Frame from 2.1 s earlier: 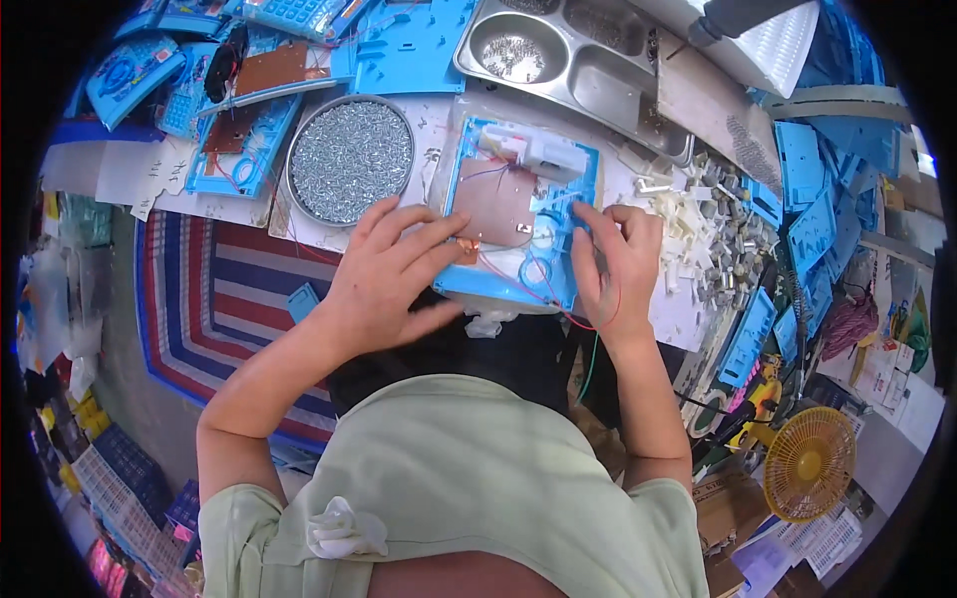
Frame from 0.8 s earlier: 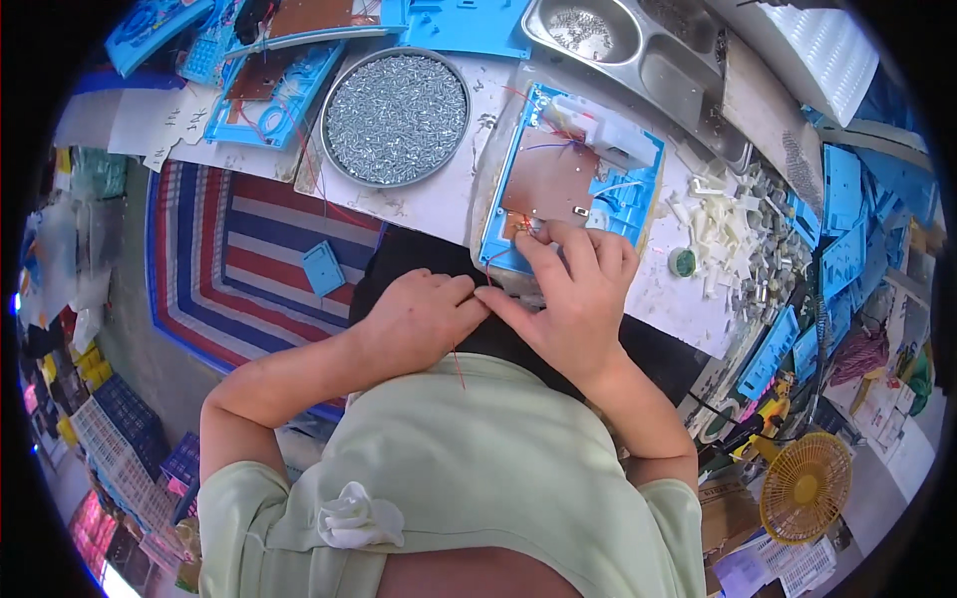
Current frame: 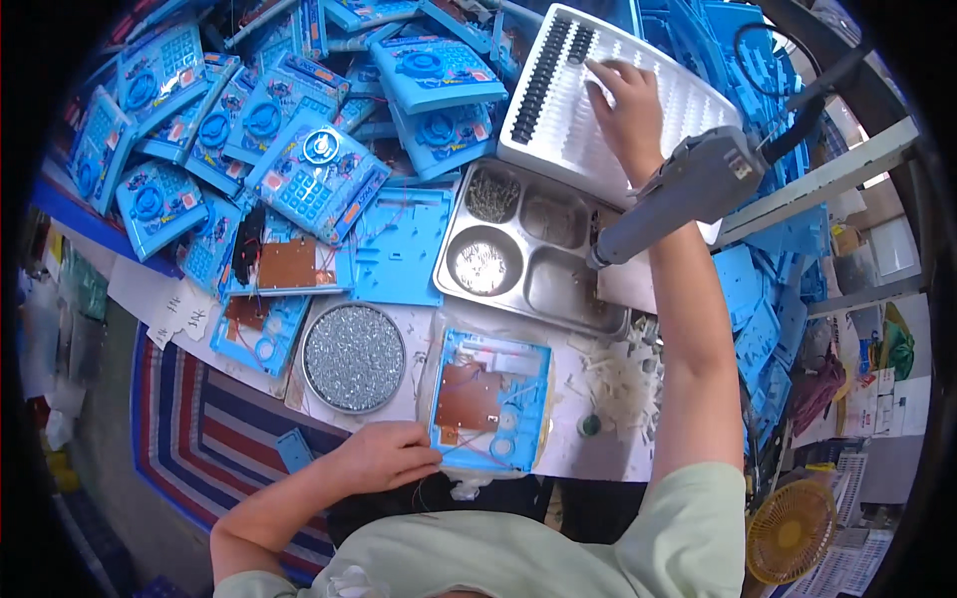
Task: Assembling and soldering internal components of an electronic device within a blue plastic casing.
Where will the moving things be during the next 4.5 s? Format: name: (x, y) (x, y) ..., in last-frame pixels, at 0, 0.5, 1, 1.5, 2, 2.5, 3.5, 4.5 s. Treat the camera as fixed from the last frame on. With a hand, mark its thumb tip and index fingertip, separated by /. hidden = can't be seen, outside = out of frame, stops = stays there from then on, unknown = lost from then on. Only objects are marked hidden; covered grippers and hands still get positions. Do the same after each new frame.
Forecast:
round black speaker: hidden hidden (524, 439) (499, 444) stops
white plastic latch: hidden hidden hidden hidden hidden (599, 354) (510, 294) (529, 464)
left hand: (432, 474)/(435, 462) (432, 469)/(435, 458) (426, 468)/(433, 456) (422, 467)/(431, 455) (456, 367)/(456, 353) (499, 250)/(491, 234) (495, 270)/(476, 309) (502, 468)/(517, 463)
right hand: (590, 81)/(585, 64) (591, 44)/(593, 38) (539, 441)/(538, 426) (512, 450)/(516, 436) (577, 350)/(579, 346) (606, 369)/(608, 362) (505, 301)/(512, 290) (532, 434)/(546, 420)

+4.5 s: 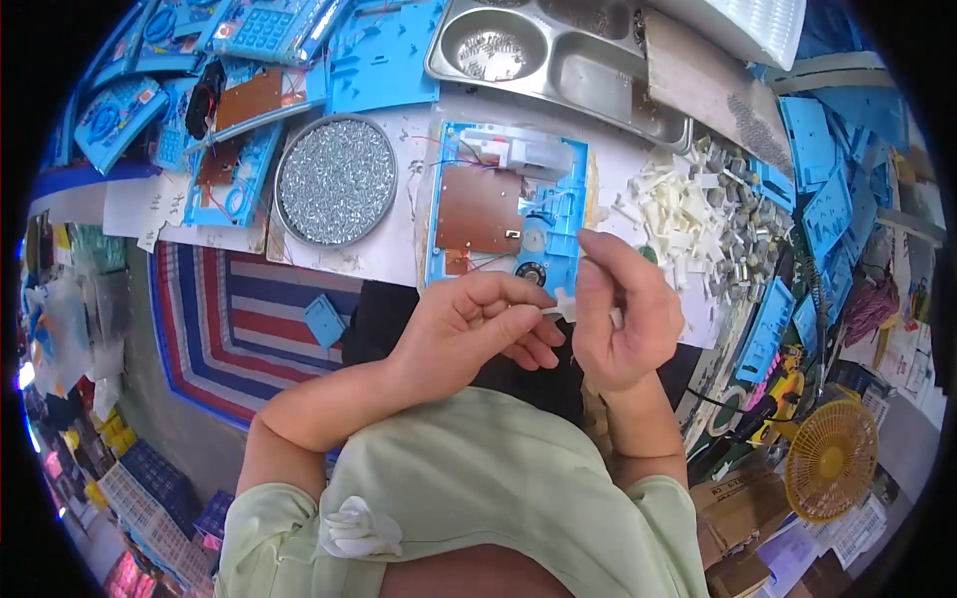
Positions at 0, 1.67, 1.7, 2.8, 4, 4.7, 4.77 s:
white plastic latch: (564, 306) (554, 241) stops
small silver motor: hidden hidden hidden (733, 201) (699, 293) (653, 262) (649, 263)
left hand: (527, 310)/(548, 304) (509, 218)/(508, 213) (509, 218)/(509, 212) (507, 224)/(517, 203) (720, 96)/(717, 88) (623, 227)/(637, 218) (579, 259)/(598, 251)
right hand: (568, 260)/(587, 235) (577, 259)/(578, 237) (577, 259)/(580, 236) (717, 194)/(730, 193) (688, 313)/(701, 259) (651, 277)/(650, 241) (652, 273)/(648, 242)

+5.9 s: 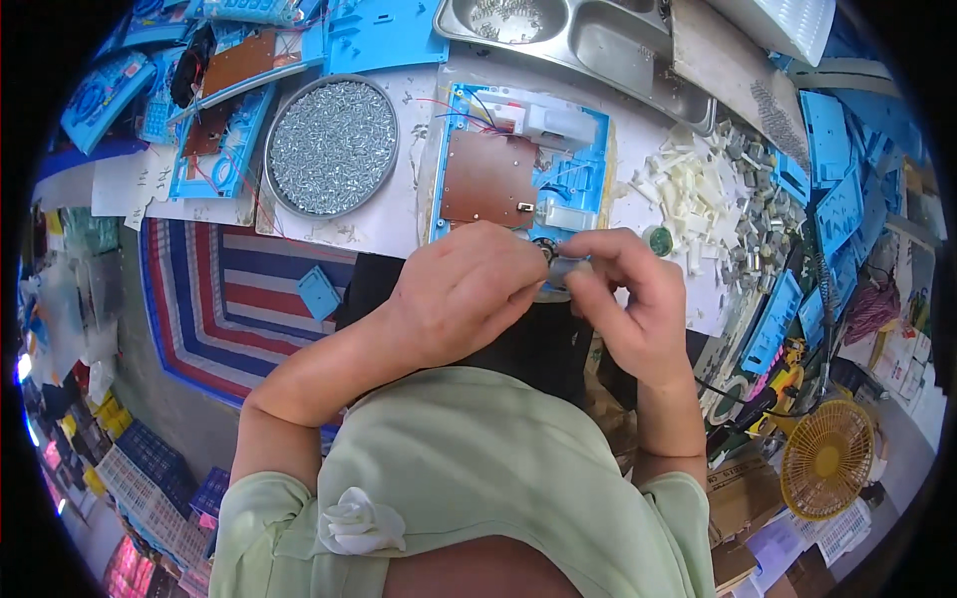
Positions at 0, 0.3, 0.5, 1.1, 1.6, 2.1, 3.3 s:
small silver motor: (570, 269) (567, 302) (552, 298) (637, 250) (580, 179) stops
left hand: (529, 279)/(538, 270) (522, 292)/(527, 278) (523, 294)/(524, 281) (554, 186)/(558, 161) (510, 251)/(535, 232) (459, 128)/(459, 83) (515, 170)/(521, 146)
right hand: (558, 291)/(565, 247) (558, 309)/(568, 285) (550, 312)/(565, 293) (624, 261)/(649, 240) (583, 197)/(589, 167) (604, 178)/(607, 154) (564, 165)/(569, 155)

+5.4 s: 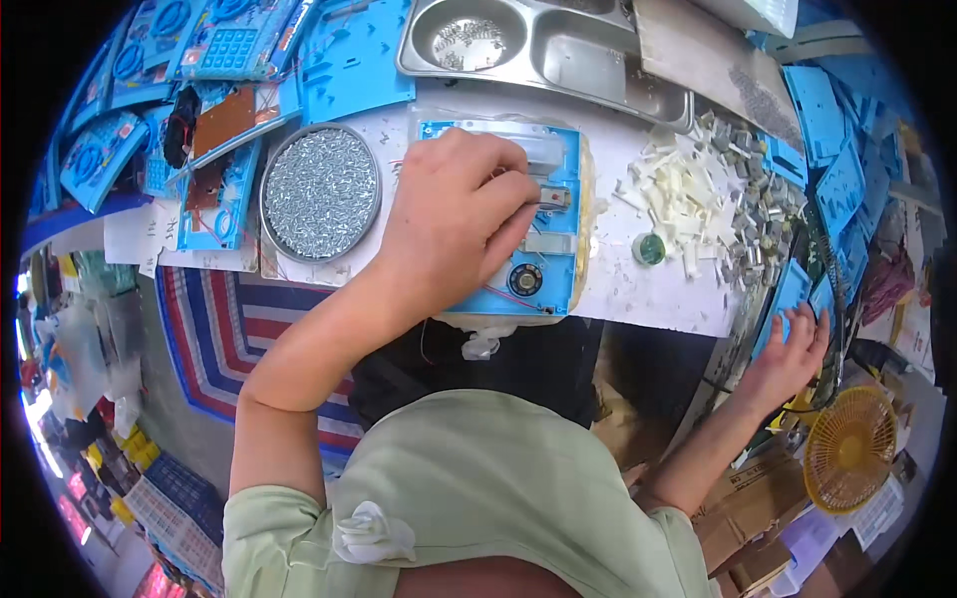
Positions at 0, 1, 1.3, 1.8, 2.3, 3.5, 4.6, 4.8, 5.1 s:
black-handled soldering iron: hidden (712, 299) (648, 300) (644, 298) (643, 300) (650, 294) stops
left hand: (523, 198)/(530, 190) (529, 205)/(535, 195) (525, 209)/(533, 199) (527, 212)/(537, 200) (526, 211)/(537, 203) (511, 203)/(532, 186) (534, 204)/(551, 192) (528, 207)/(544, 196) (529, 208)/(539, 196)
right hand: (801, 317)/(815, 308) (723, 320)/(721, 283) (637, 308)/(650, 273) (631, 304)/(646, 271) (627, 307)/(647, 273) (636, 299)/(654, 264) (633, 293)/(655, 260) stops

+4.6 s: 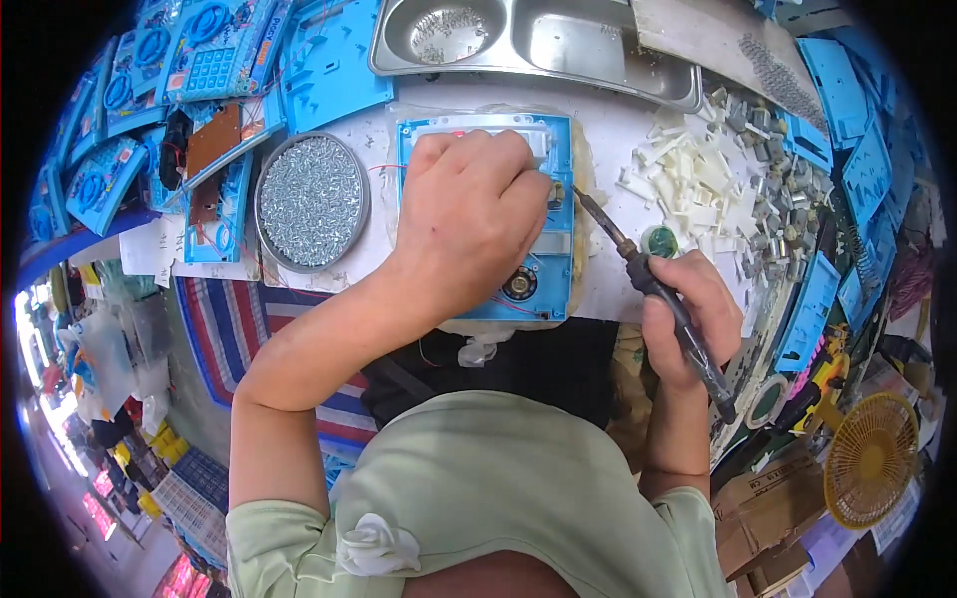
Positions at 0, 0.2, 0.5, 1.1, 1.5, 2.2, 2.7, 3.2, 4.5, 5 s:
black-handled soldering iron: (656, 293) (653, 291) (649, 291) (649, 291) (649, 289) (655, 287) (662, 284) (692, 270) (563, 156) (623, 182)
short red wire: (387, 166) (387, 166) (387, 166) (387, 166) (387, 166) (387, 166) (387, 166) (432, 172) (497, 164) (497, 174)
left hand: (527, 200)/(542, 187) (521, 203)/(535, 191) (521, 205)/(529, 192) (523, 206)/(522, 206) (524, 205)/(521, 206) (525, 202)/(532, 192) (527, 198)/(537, 182) (403, 196)/(399, 185) (490, 189)/(492, 175) (486, 183)/(471, 180)
right hand: (636, 295)/(660, 257) (633, 293)/(656, 255) (628, 294)/(652, 257) (628, 293)/(649, 255) (627, 289)/(651, 254) (638, 287)/(657, 254) (644, 288)/(666, 250) (678, 286)/(693, 247) (511, 174)/(521, 90) (573, 191)/(583, 123)

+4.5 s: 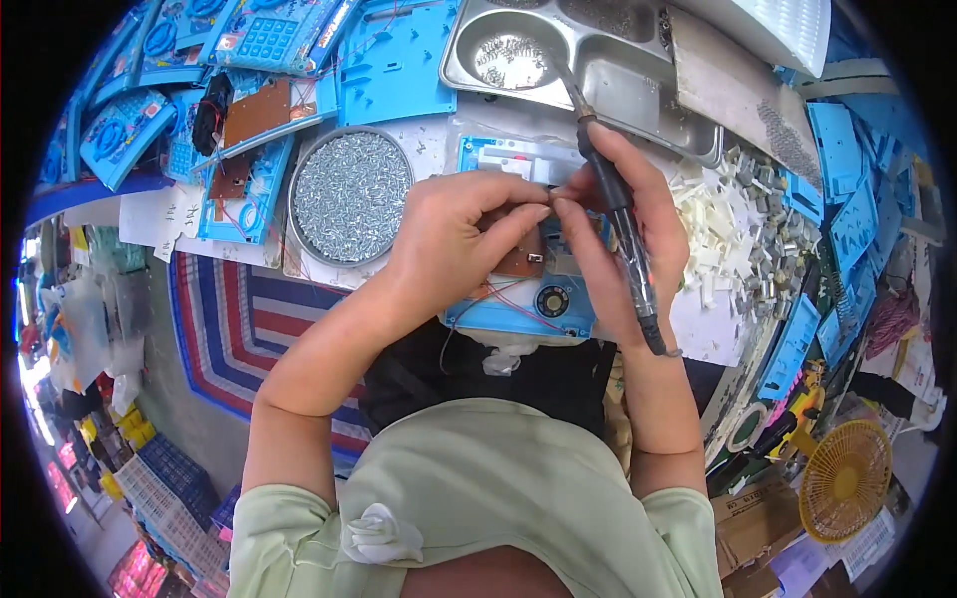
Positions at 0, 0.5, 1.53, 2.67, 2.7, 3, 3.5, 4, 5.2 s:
black-handled soldering iron: (613, 194) (661, 224) (607, 206) (626, 293) (626, 293) (624, 291) (632, 297) (633, 295) (635, 290)
left hand: (539, 213)/(539, 200) (532, 207)/(520, 201) (531, 212)/(526, 201) (528, 200)/(518, 195) (528, 200)/(518, 195) (527, 198)/(517, 193) (528, 199)/(519, 193) (526, 197)/(517, 192) (536, 199)/(522, 190)
right hand: (562, 203)/(590, 131) (613, 226)/(640, 171) (577, 214)/(588, 162) (606, 292)/(614, 270) (605, 291)/(613, 269) (605, 287)/(606, 268) (616, 299)/(618, 278) (616, 295)/(621, 274) (618, 293)/(623, 264)

